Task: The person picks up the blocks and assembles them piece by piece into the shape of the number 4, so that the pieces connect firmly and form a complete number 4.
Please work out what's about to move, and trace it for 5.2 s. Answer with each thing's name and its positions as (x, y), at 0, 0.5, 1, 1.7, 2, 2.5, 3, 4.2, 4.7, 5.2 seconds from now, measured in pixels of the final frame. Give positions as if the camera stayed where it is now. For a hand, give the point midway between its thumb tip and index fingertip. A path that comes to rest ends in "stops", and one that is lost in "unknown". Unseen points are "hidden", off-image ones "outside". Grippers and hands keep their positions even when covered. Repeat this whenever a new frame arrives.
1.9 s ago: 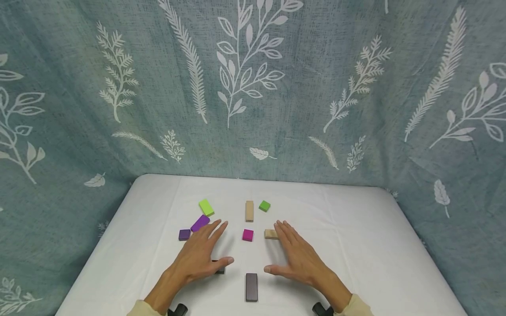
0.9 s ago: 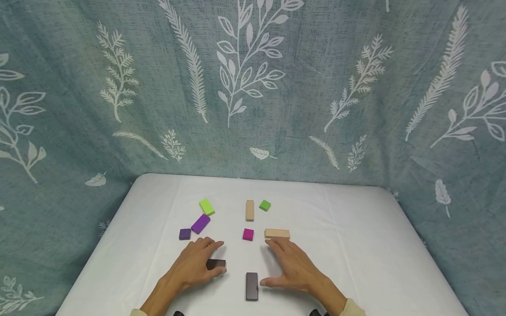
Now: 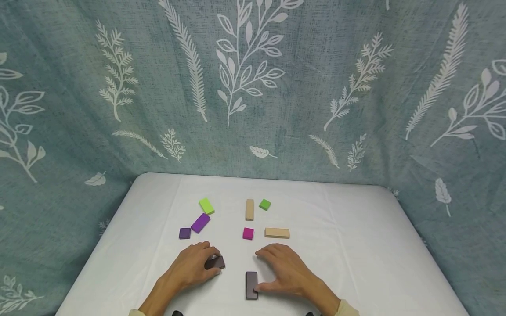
dark brown rectangular block: (213, 264) (213, 263) (215, 261) (214, 266) (217, 265) (222, 260) (228, 255) (248, 257) stops
left hand: (227, 259) (228, 257) (231, 256) (225, 263) (224, 261) (229, 257) (235, 251) (254, 253) stops
right hand: (261, 266) (261, 267) (261, 270) (258, 280) stops

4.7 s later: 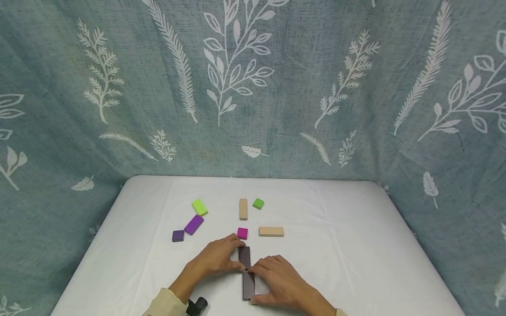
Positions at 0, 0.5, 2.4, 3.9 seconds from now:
left hand: (251, 253) (251, 252) (251, 253) (250, 241)

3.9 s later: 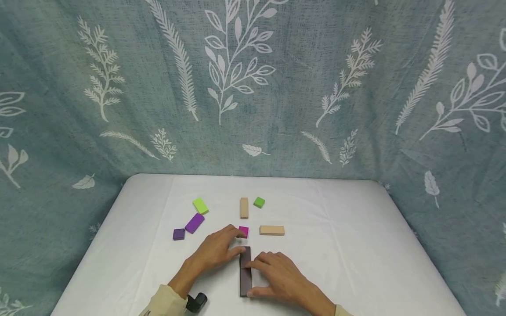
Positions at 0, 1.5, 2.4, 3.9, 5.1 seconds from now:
left hand: (251, 240) (249, 228) (248, 231) unknown

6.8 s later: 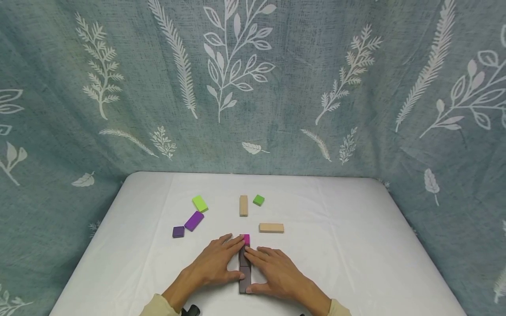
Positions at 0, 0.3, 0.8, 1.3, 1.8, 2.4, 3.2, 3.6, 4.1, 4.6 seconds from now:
light wooden rectangular block: (272, 228) (272, 228) (272, 228) (272, 228) (272, 228) (271, 229) (266, 236) (263, 238) stops
right hand: (252, 265) (253, 263) (261, 244) (273, 229) (274, 227) (276, 226) (272, 232) (268, 235) stops

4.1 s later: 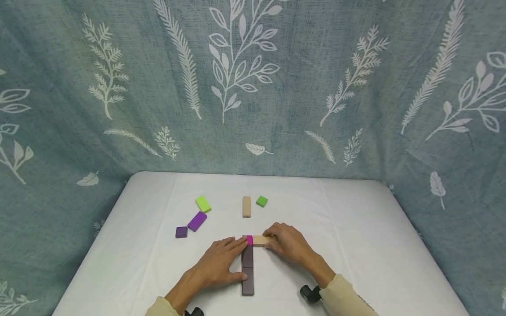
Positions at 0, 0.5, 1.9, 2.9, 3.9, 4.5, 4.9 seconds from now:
right hand: (270, 238) (269, 238) (269, 232) (262, 212) (255, 206) stops

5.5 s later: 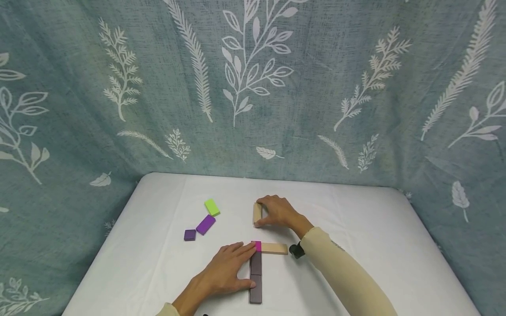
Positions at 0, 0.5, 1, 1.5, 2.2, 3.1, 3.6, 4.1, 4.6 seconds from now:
light wooden rectangular block: (258, 214) (257, 219) (256, 226) stops
right hand: (262, 211) (261, 216) (261, 222) stops

